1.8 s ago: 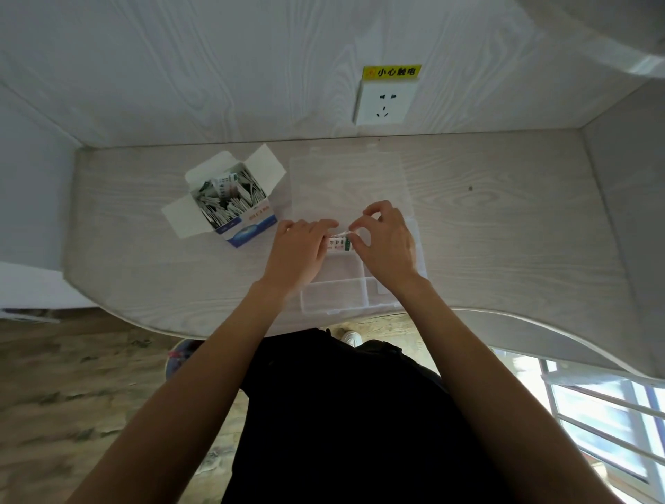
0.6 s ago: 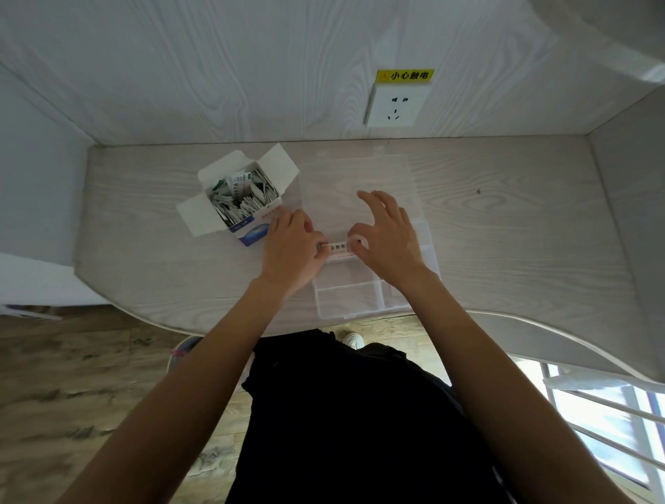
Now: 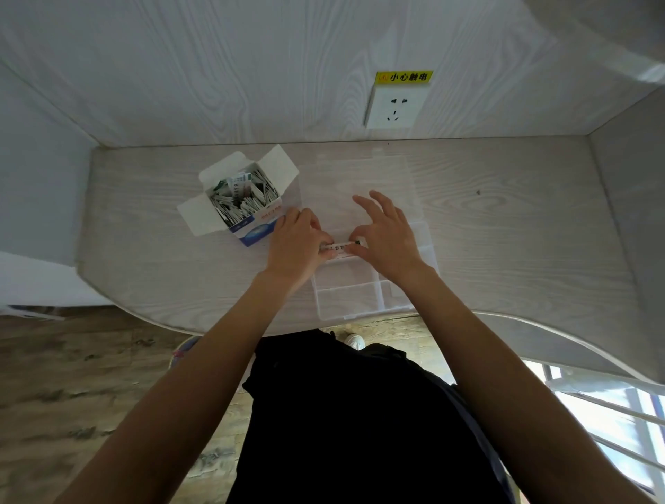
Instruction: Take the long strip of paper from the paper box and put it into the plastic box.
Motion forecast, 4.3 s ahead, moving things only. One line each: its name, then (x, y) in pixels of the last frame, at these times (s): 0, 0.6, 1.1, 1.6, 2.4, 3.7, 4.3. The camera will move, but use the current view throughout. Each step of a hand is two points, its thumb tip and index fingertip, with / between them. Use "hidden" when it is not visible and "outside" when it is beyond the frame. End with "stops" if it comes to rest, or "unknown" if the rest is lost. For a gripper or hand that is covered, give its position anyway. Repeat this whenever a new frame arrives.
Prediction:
bunch of paper strips: hidden hidden hidden hidden (241, 171) (362, 240) (352, 231)
left hand: (338, 247)/(332, 233) (321, 241)/(320, 238) (248, 231)/(203, 190) (242, 223)/(210, 191) (238, 221)/(210, 183) (361, 230)/(371, 236) (353, 225)/(357, 224)
right hand: (346, 241)/(353, 240) (369, 219)/(365, 221) (255, 186)/(256, 165) (235, 187)/(234, 177) (248, 165)/(241, 163) (382, 212)/(384, 212) (388, 209)/(392, 198)

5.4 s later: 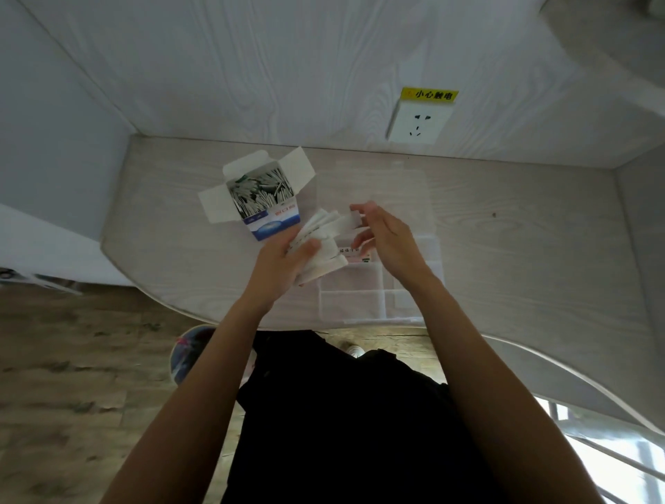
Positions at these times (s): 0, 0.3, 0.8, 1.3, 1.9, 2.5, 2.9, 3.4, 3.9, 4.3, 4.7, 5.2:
bunch of paper strips: (321, 245) (334, 255) (301, 252) (296, 248) (314, 246) (307, 241) (297, 243) (334, 244) (341, 238) (347, 235) (343, 237) (340, 246)
white paper strip with green ends: hidden (337, 234) (357, 246) (342, 252) (345, 253) (348, 253) hidden hidden hidden hidden hidden hidden
white paper strip with green ends: hidden hidden hidden hidden hidden (343, 238) (343, 255) (351, 255) (360, 255) stops
white paper strip with green ends: hidden hidden hidden hidden hidden hidden hidden hidden (365, 233) (413, 241) (407, 244) (398, 253)
left hand: (318, 237)/(320, 239) (334, 242)/(341, 232) (294, 239)/(300, 244) (287, 237)/(295, 243) (307, 233)/(316, 238) (312, 237)/(321, 238) (299, 238)/(309, 237) (343, 243)/(345, 238) (351, 231)/(359, 228) (356, 232)/(362, 229) (349, 235)/(356, 234) (347, 245)/(354, 252)
right hand: (368, 205)/(348, 212) (347, 213)/(343, 226) (365, 240)/(358, 235) (357, 255)/(354, 255) (332, 250)/(332, 228) (361, 232)/(363, 230) (356, 242)/(357, 243) (349, 239)/(352, 230) (377, 227)/(378, 232) (429, 229)/(427, 237) (416, 243)/(415, 230) (408, 240)/(407, 241)

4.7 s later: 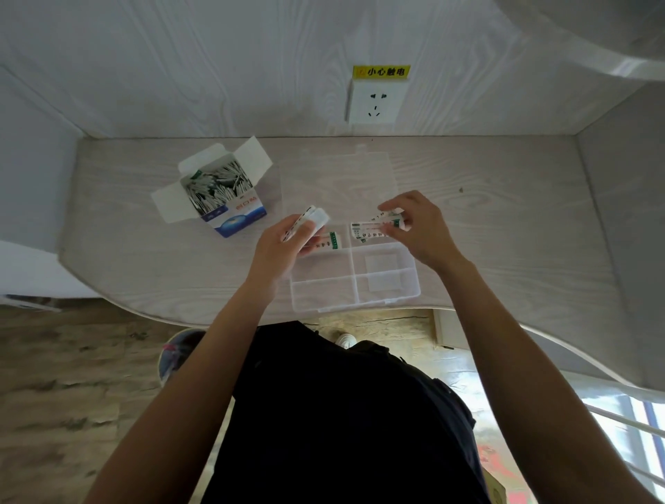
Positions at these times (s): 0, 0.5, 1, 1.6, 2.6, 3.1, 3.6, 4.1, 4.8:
bunch of paper strips: (306, 225) (305, 234) (309, 240) (314, 239) (335, 247) (300, 236) (302, 241) (301, 237) (322, 236)
white paper strip with green ends: (376, 227) (369, 237) (369, 236) (366, 237) (369, 237) (371, 237) (371, 237) hidden hidden
white paper strip with green ends: hidden hidden hidden hidden (357, 234) (377, 220) (380, 226) (371, 232) hidden
left hand: (313, 223)/(320, 222) (312, 233)/(319, 239) (318, 239)/(316, 231) (325, 237)/(323, 230) (334, 240)/(335, 230) (302, 236)/(302, 226) (305, 240)/(298, 229) (299, 239)/(302, 232) (327, 235)/(329, 229)
right hand: (384, 225)/(382, 212) (376, 223)/(376, 224) (368, 224)/(370, 220) (393, 231)/(390, 237) (347, 238)/(354, 223) (393, 212)/(394, 212) (385, 226)/(375, 218) (374, 222)/(368, 222) (344, 224)/(346, 218)

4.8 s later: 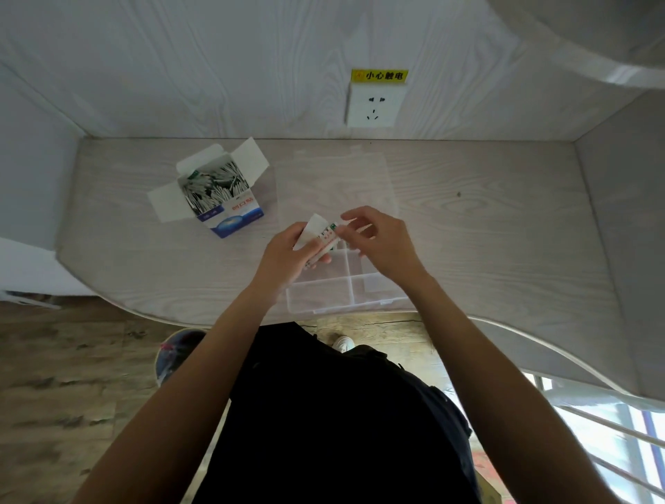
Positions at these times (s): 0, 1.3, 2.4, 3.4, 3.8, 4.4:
left hand: (322, 237)/(325, 231) (315, 241)/(310, 235) (299, 228)/(299, 221) (230, 216)/(195, 176) stops
right hand: (339, 226)/(342, 220) (382, 221)/(379, 228) (355, 210)/(350, 209) (217, 169)/(217, 160) (230, 174)/(239, 171) (218, 170)/(233, 159)

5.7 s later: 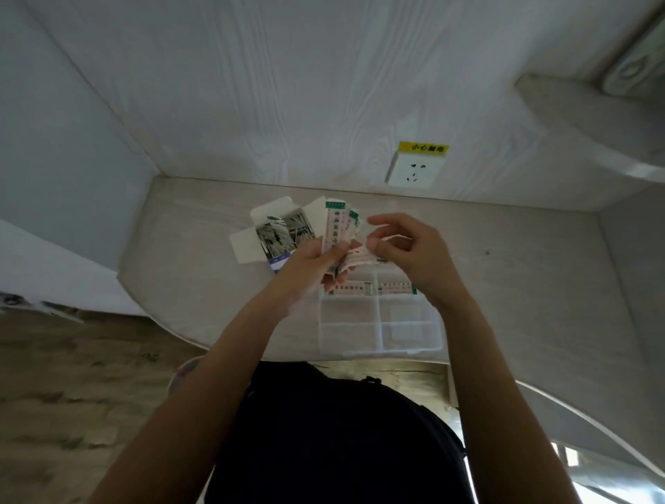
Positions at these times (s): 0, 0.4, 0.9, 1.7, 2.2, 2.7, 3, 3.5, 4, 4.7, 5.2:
bunch of paper strips: (342, 235) (357, 259) (359, 275) (343, 273) (352, 273) (362, 277) (345, 273) (342, 273) (353, 277) (324, 284) (352, 291)
white paper strip with green ends: hidden (373, 276) (381, 295) (395, 288) (392, 289) (398, 290) (402, 291) hidden hidden hidden hidden
white paper strip with green ends: hidden hidden hidden hidden hidden (387, 281) (416, 278) (402, 286) (399, 290) hidden hidden
left hand: (344, 243)/(356, 255) (356, 262)/(359, 259) (357, 278)/(355, 270) (338, 279)/(340, 272) (349, 278)/(350, 273) (366, 285)/(370, 277) (349, 283)/(357, 279) (343, 275)/(359, 281) (352, 278)/(357, 270) (327, 292)/(332, 289) (357, 303)/(353, 290)
right hand: (366, 242)/(368, 221) (379, 269)/(387, 239) (397, 281)/(402, 263) (403, 274)/(401, 277) (399, 274)/(394, 272) (394, 270)/(389, 274) (426, 282)/(422, 270) (414, 279)/(408, 274) (407, 263)/(405, 264) (421, 274)/(425, 272) (376, 277)/(380, 267)

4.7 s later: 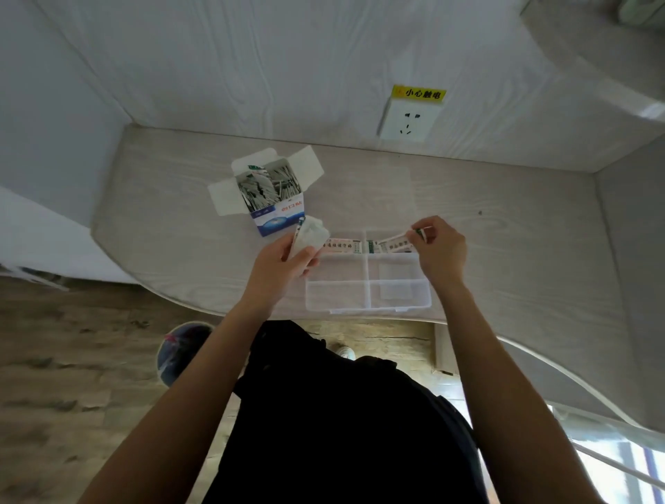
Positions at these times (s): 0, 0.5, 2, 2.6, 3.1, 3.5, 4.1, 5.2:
bunch of paper strips: (309, 238) (337, 245) (321, 232) (344, 247) (346, 248) (342, 248) stops
white paper strip with green ends: hidden hidden (396, 235) (385, 246) stops
left hand: (312, 247)/(317, 243) (343, 257)/(339, 244) (316, 228)/(328, 227) (338, 233)/(344, 231) (342, 237)/(342, 232) (338, 242)/(334, 234) (336, 241)/(335, 232) (266, 213)/(239, 176)
right hand: (411, 231)/(414, 228) (363, 230)/(367, 220) (399, 233)/(394, 228) (394, 232)/(389, 234) (387, 234)/(381, 233) (384, 234)/(378, 232) (383, 226)/(378, 223) (272, 178)/(272, 181)

